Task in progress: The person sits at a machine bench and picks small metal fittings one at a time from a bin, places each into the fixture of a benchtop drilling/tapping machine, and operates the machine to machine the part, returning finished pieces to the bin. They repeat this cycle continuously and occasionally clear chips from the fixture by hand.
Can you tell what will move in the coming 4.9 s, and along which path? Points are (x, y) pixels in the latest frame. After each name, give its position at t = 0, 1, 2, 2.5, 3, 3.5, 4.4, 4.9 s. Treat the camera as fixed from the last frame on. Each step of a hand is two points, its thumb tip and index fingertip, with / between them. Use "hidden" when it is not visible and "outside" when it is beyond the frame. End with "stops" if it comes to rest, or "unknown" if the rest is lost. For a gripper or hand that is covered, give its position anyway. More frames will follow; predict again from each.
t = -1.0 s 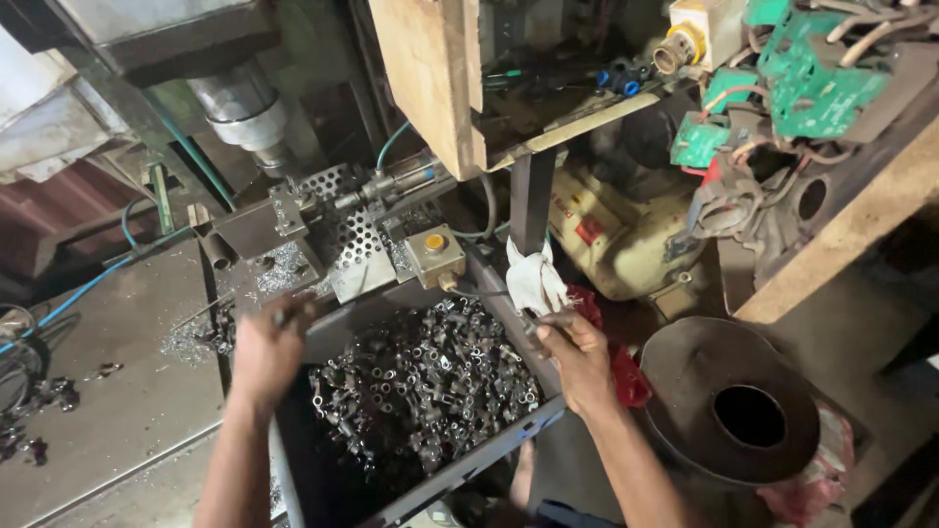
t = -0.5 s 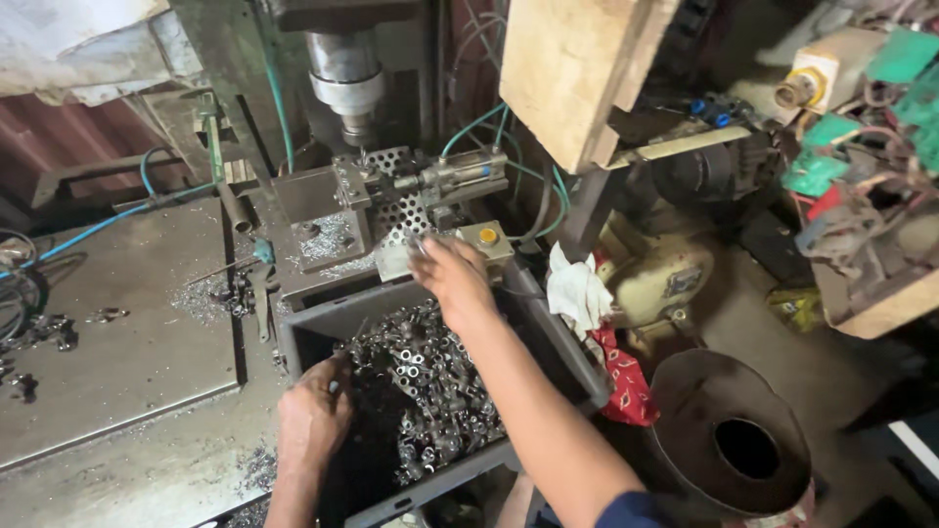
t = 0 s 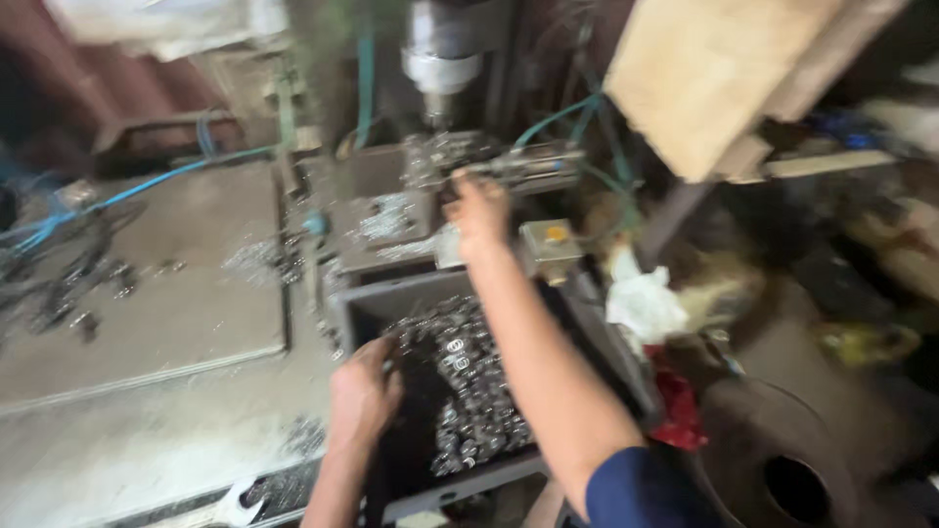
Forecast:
thin metal pick tool with dark handle: (389, 361) (398, 332) (380, 335) (242, 420) (340, 372) (239, 479) (363, 488) outside
small metal fitting: (452, 182) (424, 163) stops
small metal fitting with ring end: hidden hidden (336, 379) (336, 379) (336, 379) (261, 463) (413, 453) (470, 421)
left hand: (393, 368)/(395, 337) (395, 356)/(398, 323) (381, 346)/(381, 317) (257, 417)/(252, 407) (343, 378)/(337, 384) (261, 461)/(255, 454) (387, 494)/(389, 482) outside
right hand: (459, 171)/(463, 177) (540, 247)/(552, 220) (553, 371)/(563, 340) (559, 379)/(565, 352) (569, 366)/(574, 344) (512, 346)/(514, 323) (419, 443)/(406, 411) (467, 438)/(459, 414)

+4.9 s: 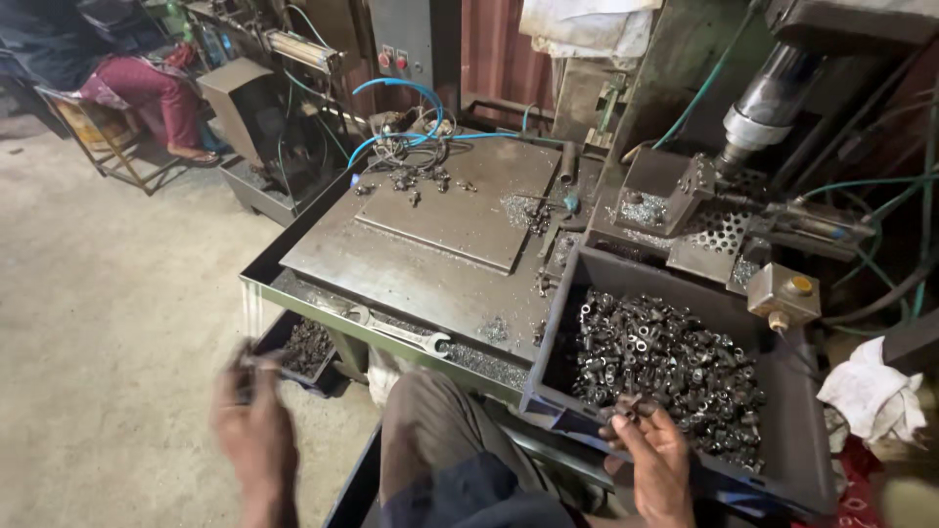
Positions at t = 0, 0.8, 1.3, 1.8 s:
thin metal pick tool with dark handle: (245, 367) (592, 364) (574, 378) (506, 303)
small metal fitting with ring end: (631, 406) (725, 414) (724, 406) (726, 404)
left hand: (280, 360)/(270, 339) (582, 402)/(596, 359) (572, 378)/(587, 350) (510, 308)/(509, 289)
right hand: (620, 419)/(622, 399) (711, 421)/(733, 407) (717, 410)/(737, 397) (708, 411)/(723, 401)

